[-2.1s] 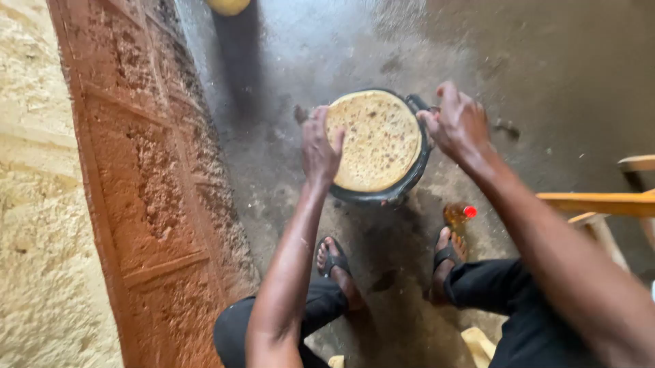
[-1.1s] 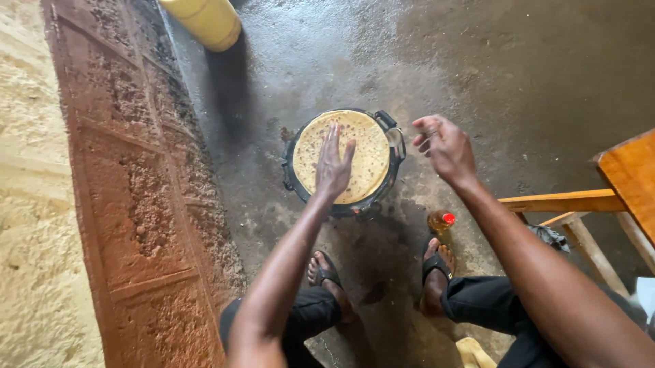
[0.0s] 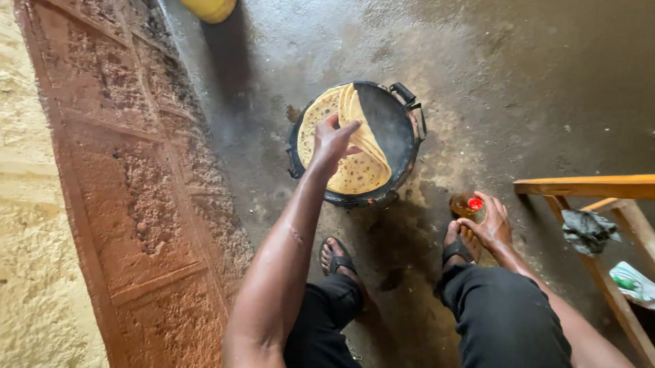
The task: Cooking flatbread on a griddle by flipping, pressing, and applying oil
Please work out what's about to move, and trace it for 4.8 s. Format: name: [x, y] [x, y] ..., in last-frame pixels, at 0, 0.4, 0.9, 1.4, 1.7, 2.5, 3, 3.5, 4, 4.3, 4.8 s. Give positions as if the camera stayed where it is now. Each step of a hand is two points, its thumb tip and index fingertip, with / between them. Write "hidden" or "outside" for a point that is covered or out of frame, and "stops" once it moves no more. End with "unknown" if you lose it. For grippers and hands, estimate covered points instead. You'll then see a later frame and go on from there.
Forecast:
stack of round flatbreads: [344, 141] [347, 140] [344, 141] [349, 139] [342, 139] [346, 135] [336, 129] [341, 141] [350, 136] [352, 143] [348, 132]
metal spoon: [475, 115] [496, 112] [519, 108] [526, 124] [502, 140] hidden hidden [527, 92] [529, 95] [533, 90] [548, 97]
oil bottle with red cap: [466, 206] [464, 191] [422, 142] [415, 165] [405, 130] [430, 63] [443, 51] [447, 45] [446, 50] [443, 53] [462, 52]
left hand: [359, 121]/[346, 117] [367, 120]/[354, 114] [358, 127]/[351, 117] [360, 120]/[354, 116] [376, 116]/[363, 109] [383, 135]/[374, 104] [359, 113]/[339, 97] [380, 112]/[358, 97] [388, 131]/[373, 103] [395, 141]/[376, 109] [388, 137]/[378, 105]
right hand: [458, 223]/[477, 192] [448, 196]/[466, 185] [427, 168]/[450, 131] [437, 182]/[452, 146] [396, 147]/[428, 115] [400, 97]/[430, 58] [405, 89]/[437, 52] [410, 85]/[444, 46] [409, 86]/[444, 46] [410, 89]/[443, 51] [424, 89]/[459, 51]

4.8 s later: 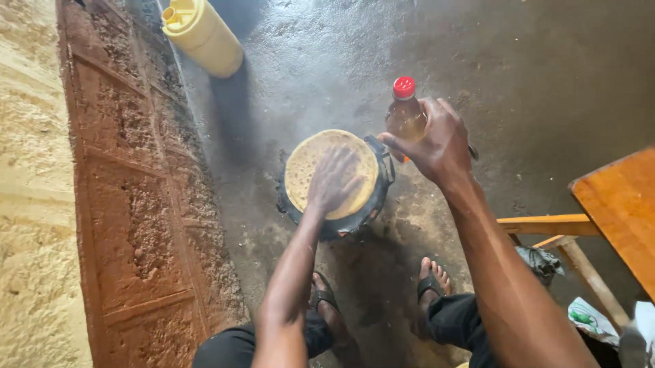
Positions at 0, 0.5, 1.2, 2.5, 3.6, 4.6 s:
metal spoon: [473, 151] hidden hidden [429, 147] [398, 175] [390, 155]
oil bottle with red cap: [406, 118] [466, 175] [462, 251] stops
left hand: [364, 179]/[356, 152] [354, 165]/[343, 144] [366, 180]/[359, 152] [356, 162]/[338, 146] [335, 155]/[313, 149] [356, 199]/[358, 165]
right hand: [384, 142]/[410, 116] [444, 193]/[469, 171] [453, 258]/[466, 237] [458, 136]/[431, 143] [414, 156]/[401, 169] [409, 145]/[394, 155]

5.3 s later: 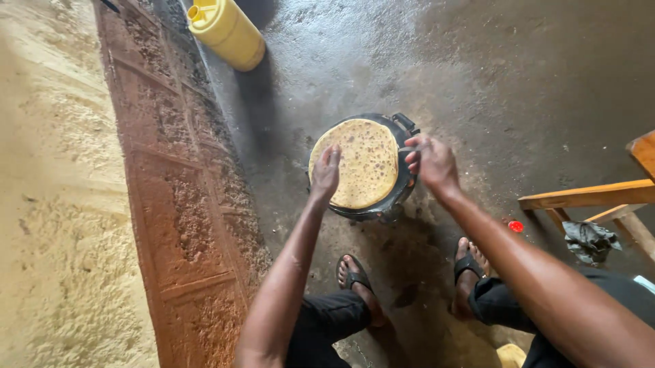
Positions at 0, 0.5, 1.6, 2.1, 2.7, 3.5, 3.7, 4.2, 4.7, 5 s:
stack of round flatbreads: [354, 164] [337, 168] [341, 162] [339, 165] [336, 164] [277, 191] [303, 135] [359, 158] stops
single round flatbread: hidden hidden [376, 156] [368, 157] [369, 160] [360, 168] [362, 167] hidden hidden hidden
metal spoon: [403, 150] [363, 154] [390, 143] [389, 126] [400, 169] [383, 183] [396, 167] [414, 166] [419, 144] [414, 142]
left hand: [338, 148]/[337, 146] [321, 154]/[324, 153] [352, 143]/[354, 148] [340, 157]/[337, 154] [334, 155]/[328, 150] [270, 184]/[273, 166] [296, 160]/[296, 139] [369, 190]/[378, 183] [371, 196]/[366, 175] [382, 175]/[375, 157]
right hand: [427, 137]/[408, 144] [381, 146]/[370, 156] [411, 133]/[397, 144] [402, 126]/[394, 132] [402, 170]/[401, 166] [411, 191]/[403, 187] [414, 175]/[411, 174] [419, 170]/[417, 167] [432, 156]/[428, 152] [429, 153]/[424, 148]

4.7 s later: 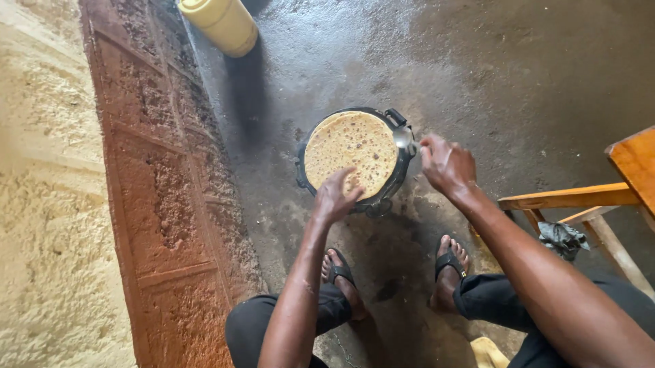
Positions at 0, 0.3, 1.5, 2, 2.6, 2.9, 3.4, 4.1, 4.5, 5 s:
stack of round flatbreads: [350, 155] [350, 155] [350, 155] [349, 158] [340, 162] [337, 164] [340, 163] [347, 162] stops
metal spoon: [411, 141] [406, 138] [426, 132] [411, 139] hidden hidden hidden [494, 125] [490, 151] [486, 134]
oil bottle with red cap: [481, 224] [481, 224] [481, 224] [481, 224] [481, 224] [481, 224] [475, 203] [362, 179] [339, 196] [367, 106]
left hand: [361, 190]/[357, 169] [373, 169]/[367, 151] [390, 156]/[381, 129] [343, 139]/[342, 134] [344, 144]/[333, 143] [343, 146]/[329, 147] [350, 147]/[347, 147] [354, 143]/[350, 147] [356, 144]/[353, 149] [368, 139]/[361, 131]
right hand: [423, 153]/[418, 150] [420, 150]/[416, 145] [442, 118]/[439, 122] [421, 127]/[409, 132] [502, 222]/[499, 238] [485, 259]/[509, 241] [466, 219]/[483, 213] [427, 174]/[441, 147] [420, 187]/[434, 162] [381, 135]/[402, 103]

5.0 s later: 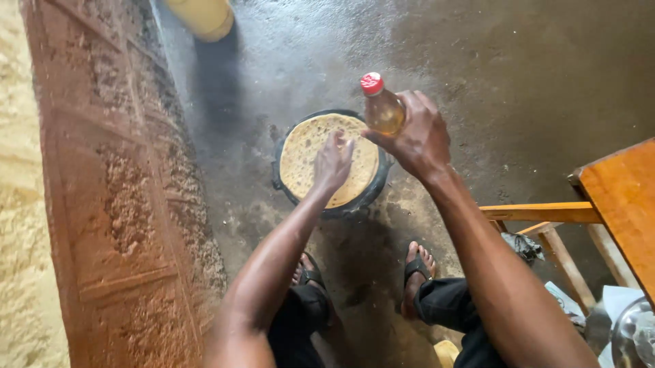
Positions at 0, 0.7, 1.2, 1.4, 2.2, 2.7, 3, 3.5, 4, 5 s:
stack of round flatbreads: [329, 160] [320, 150] [313, 162] [323, 161] [328, 149] [327, 155] [322, 151] [326, 154] stops
metal spoon: [469, 145] [467, 118] [465, 116] [459, 119] [469, 118] hidden hidden hidden hidden hidden
oil bottle with red cap: [383, 108] [406, 72] [402, 70] [394, 74] [403, 69] [416, 70] [414, 77] [433, 76] [438, 78] [415, 84]
left hand: [351, 141]/[344, 132] [349, 148]/[337, 122] [340, 140]/[321, 127] [353, 159]/[341, 137] [355, 147]/[346, 120] [344, 132]/[321, 124] [349, 139]/[330, 117] [349, 140]/[333, 123] [357, 160]/[351, 135] [358, 168]/[356, 137]
right hand: [369, 139]/[393, 108] [376, 96]/[411, 77] [384, 96]/[416, 70] [377, 100]/[408, 72] [381, 89]/[425, 74] [393, 84]/[436, 75] [391, 88]/[437, 72] [412, 83]/[451, 78] [418, 82]/[460, 78] [393, 97]/[435, 83]

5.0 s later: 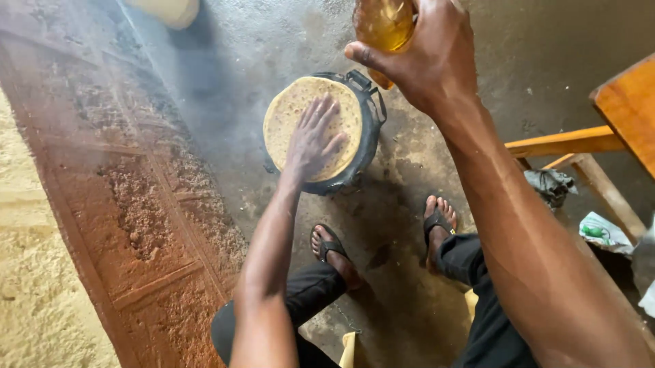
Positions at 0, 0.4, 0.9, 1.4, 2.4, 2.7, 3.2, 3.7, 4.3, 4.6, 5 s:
stack of round flatbreads: [312, 129] [315, 129] [318, 132] [315, 125] [343, 119] [343, 119] [320, 130] [308, 122] [313, 128] [299, 135] [305, 134]
metal spoon: hidden hidden hidden hidden [489, 68] [442, 48] [421, 33] [373, 97] [384, 101] [323, 107] [362, 103]
oil bottle with red cap: [384, 22] [393, 17] [392, 19] [393, 19] hidden hidden [424, 174] stops
left hand: [345, 134]/[337, 100] [353, 117]/[334, 84] [348, 131]/[337, 96] [347, 136]/[338, 101] [443, 168]/[446, 150] [445, 194]/[450, 182] [336, 135]/[311, 122] [321, 95]/[295, 83] [324, 104]/[307, 94] [253, 116]/[272, 116] [292, 119]/[287, 112]
right hand: [343, 52]/[390, 21] [354, 52]/[410, 27] [352, 53]/[409, 27] [362, 54]/[413, 20] [385, 49]/[393, 52] [379, 37]/[397, 20] [418, 3]/[394, 53] [378, 64]/[377, 89] [409, 76]/[391, 89] [349, 90]/[333, 100] [376, 85]/[364, 96]

